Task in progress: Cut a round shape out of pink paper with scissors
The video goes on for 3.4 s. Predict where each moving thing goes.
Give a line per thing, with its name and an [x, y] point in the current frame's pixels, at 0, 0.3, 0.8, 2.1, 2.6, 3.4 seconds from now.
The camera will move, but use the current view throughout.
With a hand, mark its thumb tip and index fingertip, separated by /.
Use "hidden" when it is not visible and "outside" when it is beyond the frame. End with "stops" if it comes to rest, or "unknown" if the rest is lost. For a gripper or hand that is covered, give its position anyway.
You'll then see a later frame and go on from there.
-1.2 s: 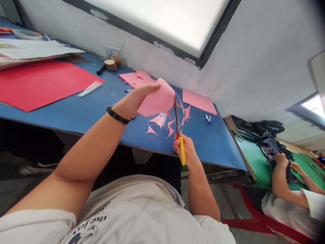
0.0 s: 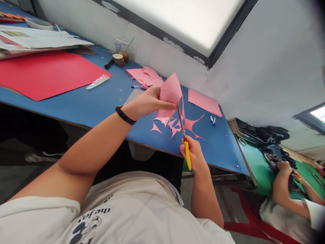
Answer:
pink paper sheet with a drawn circle: [170, 95] [170, 95] [169, 99] [171, 101] stops
left hand: [180, 108]/[177, 103] [180, 108]/[176, 102] [179, 103]/[175, 104] [176, 112]/[172, 109] [175, 111]/[172, 109] [174, 112]/[169, 109]
right hand: [174, 143]/[184, 148] [177, 141]/[181, 147] [187, 143]/[181, 151] [187, 145]/[181, 154] stops

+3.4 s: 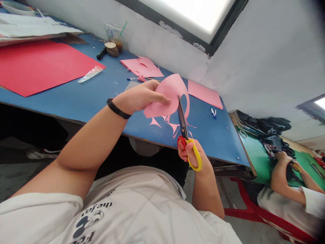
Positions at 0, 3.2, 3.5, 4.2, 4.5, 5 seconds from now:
scissors with red and yellow handles: [185, 136] hidden hidden [170, 111] stops
pink paper sheet with a drawn circle: [168, 95] [152, 62] stops
left hand: [173, 105]/[168, 102] [163, 79]/[164, 79] [162, 63]/[158, 79] [161, 62]/[153, 78] [165, 65]/[160, 82] [167, 64]/[157, 84]

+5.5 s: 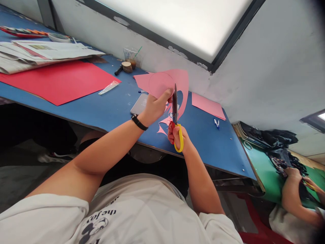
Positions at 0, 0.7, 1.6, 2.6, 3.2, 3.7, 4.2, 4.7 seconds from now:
pink paper sheet with a drawn circle: [164, 82] [164, 81] [166, 81] [171, 88] stops
left hand: [176, 82]/[168, 98] [174, 82]/[167, 98] [176, 82]/[167, 99] [176, 89]/[167, 101] [178, 92]/[169, 104] [177, 92]/[167, 104] [176, 89]/[165, 103] [175, 89]/[165, 103]
right hand: [174, 124]/[171, 132] [166, 124]/[165, 131] [167, 122]/[167, 132] [176, 124]/[171, 133] stops

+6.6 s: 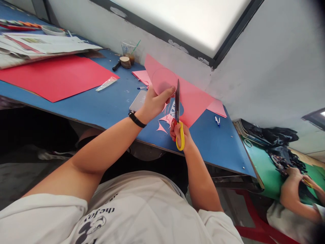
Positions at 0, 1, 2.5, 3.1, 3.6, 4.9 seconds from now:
pink paper sheet with a drawn circle: [170, 84] [170, 83] [170, 83] [168, 81] [167, 80] [163, 75]

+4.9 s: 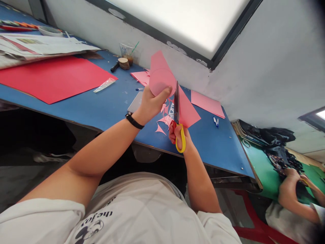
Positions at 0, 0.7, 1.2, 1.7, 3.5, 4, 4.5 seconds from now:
pink paper sheet with a drawn circle: [161, 77] [161, 76] [164, 85] [162, 83] hidden [164, 78] [163, 78]
left hand: [175, 86]/[162, 97] [176, 86]/[164, 97] [176, 96]/[170, 99] [174, 91]/[167, 95] unknown
right hand: [176, 122]/[171, 129] [180, 125]/[170, 133] [186, 114]/[172, 132] [182, 115]/[170, 131] [173, 121]/[173, 131] [178, 120]/[173, 131] [176, 120]/[173, 132]

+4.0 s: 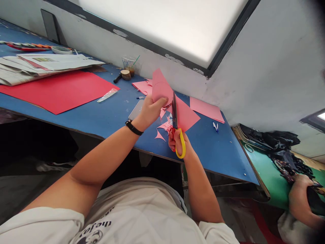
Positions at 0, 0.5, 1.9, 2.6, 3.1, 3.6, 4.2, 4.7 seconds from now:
left hand: [168, 99]/[161, 104] [168, 98]/[162, 102] [174, 96]/[168, 101] [171, 95]/[167, 98] stops

